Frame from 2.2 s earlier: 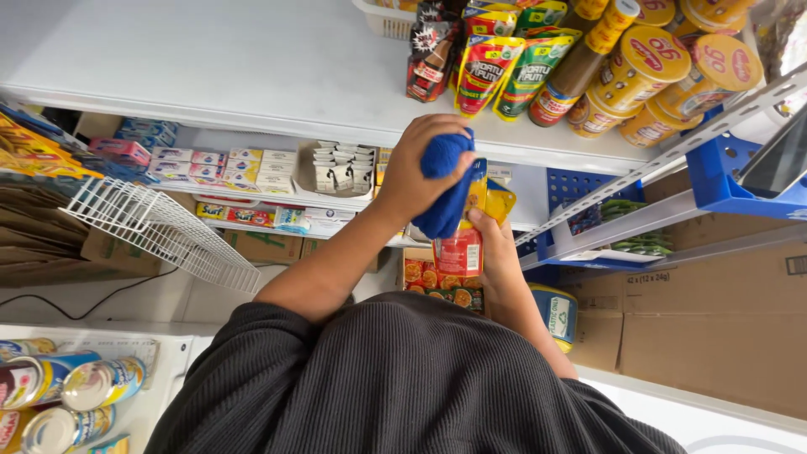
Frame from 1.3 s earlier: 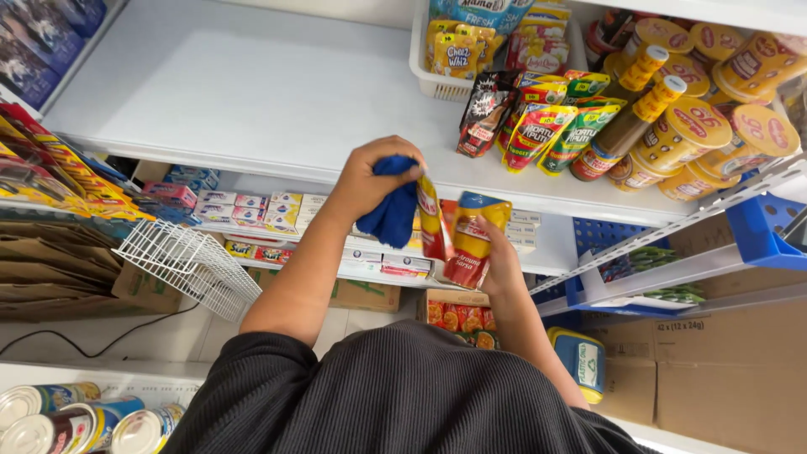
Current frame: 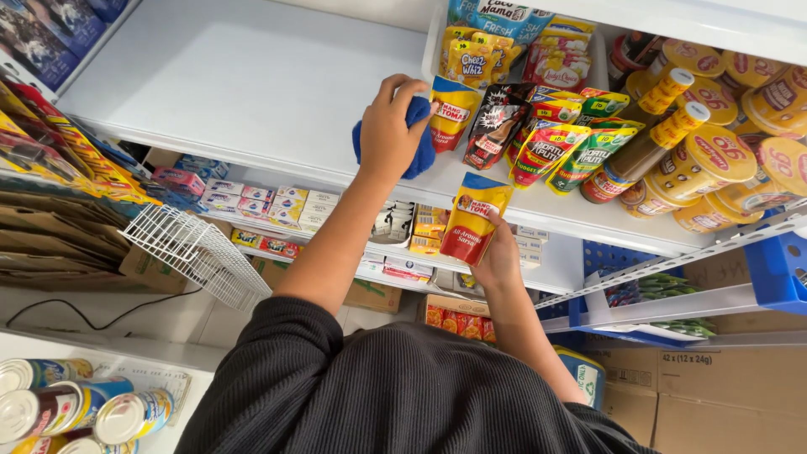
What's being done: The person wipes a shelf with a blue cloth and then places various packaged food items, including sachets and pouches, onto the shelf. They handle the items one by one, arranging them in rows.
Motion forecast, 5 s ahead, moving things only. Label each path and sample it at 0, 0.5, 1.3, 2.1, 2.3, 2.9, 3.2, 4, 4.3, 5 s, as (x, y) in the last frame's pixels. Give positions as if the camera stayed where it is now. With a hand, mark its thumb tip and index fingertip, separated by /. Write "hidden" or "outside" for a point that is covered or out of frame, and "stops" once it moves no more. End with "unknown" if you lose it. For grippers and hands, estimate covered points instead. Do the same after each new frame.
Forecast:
blue cloth: (406, 136) (478, 205) (494, 233) (432, 248) (480, 232) (492, 230) (486, 241) (456, 197) stops
yellow and red Mang Tomas pouch: (474, 218) (500, 175) (535, 219) (458, 239) (461, 244) (445, 211) (443, 155) (453, 132) (458, 127) (448, 121)
left hand: (436, 108)/(425, 89) (510, 252)/(518, 198) (507, 290)/(527, 243) (424, 209)/(454, 177) (462, 241)/(464, 195) (450, 184)/(454, 179) (447, 148)/(448, 139) (450, 164)/(432, 121) (459, 159)/(441, 120) (436, 156)/(421, 120)
right hand: (491, 214)/(470, 204) (491, 211)/(461, 210) (533, 212)/(518, 210) (484, 216)/(484, 214) (480, 221)/(483, 210) (519, 214)/(494, 216) (511, 221)/(513, 228) (454, 196)/(470, 163) (452, 191)/(471, 159) (457, 196)/(474, 177)

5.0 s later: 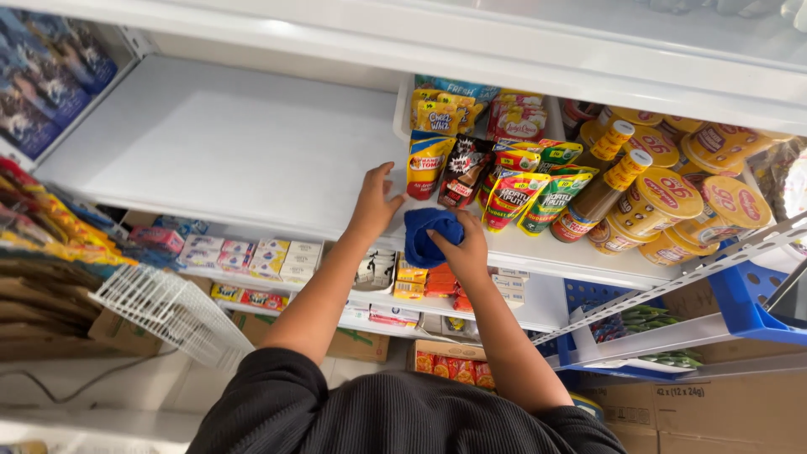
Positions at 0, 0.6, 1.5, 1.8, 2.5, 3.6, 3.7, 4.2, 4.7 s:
blue cloth: (430, 236) (321, 314) outside outside outside outside outside (261, 403) (418, 365)
yellow and red Mang Tomas pouch: hidden hidden outside outside outside (173, 421) (218, 384) (412, 333) (425, 330)
yellow and red Mang Tomas pouch: hidden hidden hidden hidden hidden hidden hidden (428, 364) (450, 352)
left hand: (407, 197)/(391, 165) (301, 327)/(303, 310) outside outside outside outside outside/(228, 430) (245, 415)/(240, 364) (453, 404)/(457, 340)
right hand: (429, 235)/(444, 215) (339, 299)/(334, 273) outside outside outside (179, 424)/(173, 400) (228, 422)/(224, 376) (434, 337)/(429, 325) (455, 344)/(436, 334)

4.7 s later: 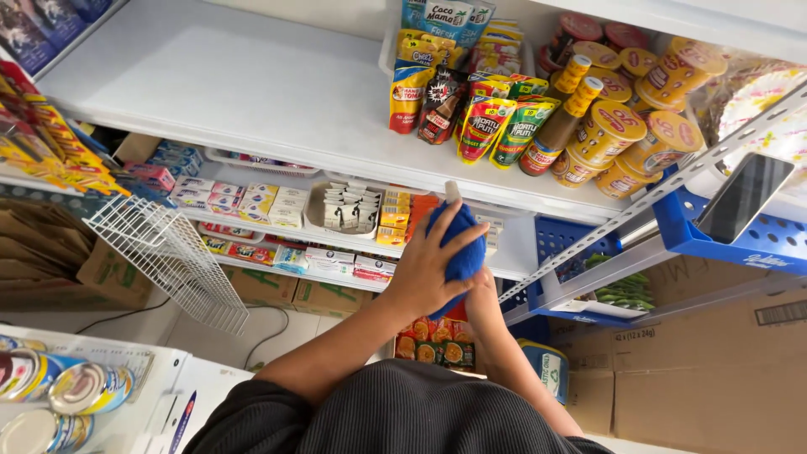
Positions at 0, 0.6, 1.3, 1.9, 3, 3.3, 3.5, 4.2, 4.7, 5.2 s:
blue cloth: (456, 250) (418, 252) (431, 230) (452, 230) (383, 187) (396, 237) (393, 236) (375, 127) (378, 144) (378, 165)
yellow and red Mang Tomas pouch: (445, 253) (461, 248) (460, 257) hidden (452, 274) (443, 255) (444, 245) (425, 121) (422, 121) (431, 118)
yellow and red Mang Tomas pouch: (467, 271) (495, 255) (484, 251) (485, 268) (478, 250) (465, 234) (451, 234) (452, 186) (443, 176) (445, 173)
left hand: (487, 280)/(491, 227) (428, 245)/(444, 238) (441, 240)/(454, 204) (464, 258)/(485, 212) (397, 170)/(394, 156) (425, 227)/(432, 187) (414, 216)/(423, 210) (414, 107)/(421, 96) (404, 122)/(394, 106) (423, 163)/(428, 146)
right hand: (473, 263)/(454, 257) (483, 249)/(485, 244) (469, 250)/(477, 244) (454, 272)/(461, 267) (477, 286)/(449, 258) (476, 246)/(443, 251) (462, 234)/(436, 240) (441, 172)/(448, 167) (431, 166)/(438, 160) (434, 169)/(439, 159)

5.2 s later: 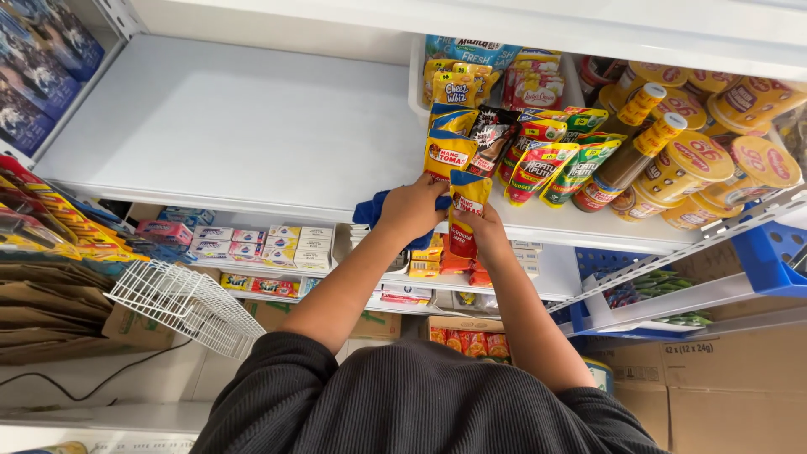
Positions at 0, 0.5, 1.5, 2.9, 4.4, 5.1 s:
blue cloth: (393, 214) (399, 211) (532, 276) (696, 402) (388, 218) (425, 235)
yellow and red Mang Tomas pouch: (467, 214) (469, 203) (549, 236) (735, 352) (457, 184) (469, 178)
left hand: (443, 209)/(446, 188) (446, 204)/(448, 180) (570, 335)/(576, 278) (705, 440)/(729, 430) (410, 215)/(387, 190) (441, 244)/(440, 209)
right hand: (454, 212)/(458, 199) (459, 201)/(462, 190) (546, 247)/(504, 247) (729, 340)/(724, 332) (456, 197)/(472, 179) (469, 193)/(489, 173)

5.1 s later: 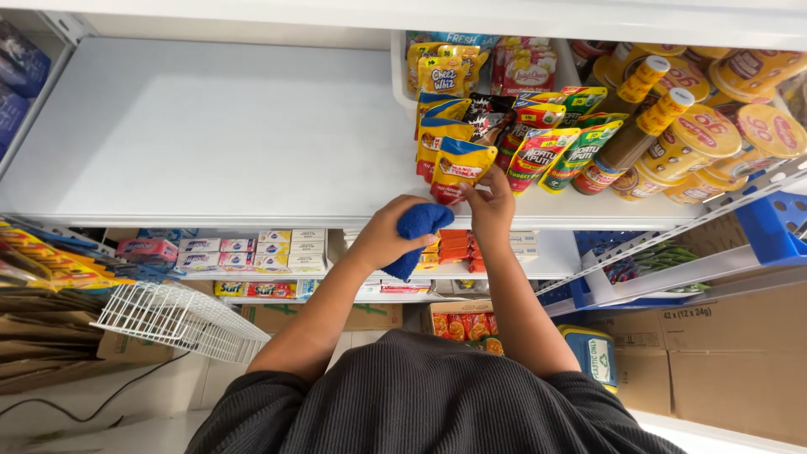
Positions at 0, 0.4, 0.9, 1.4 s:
blue cloth: (417, 235) (446, 238) stops
left hand: (435, 243)/(431, 206) (464, 248)/(462, 198) (469, 246)/(460, 191) (464, 247)/(456, 198)
right hand: (460, 185)/(479, 163) (472, 176)/(493, 152) (469, 173)/(493, 147) (468, 195)/(492, 160)

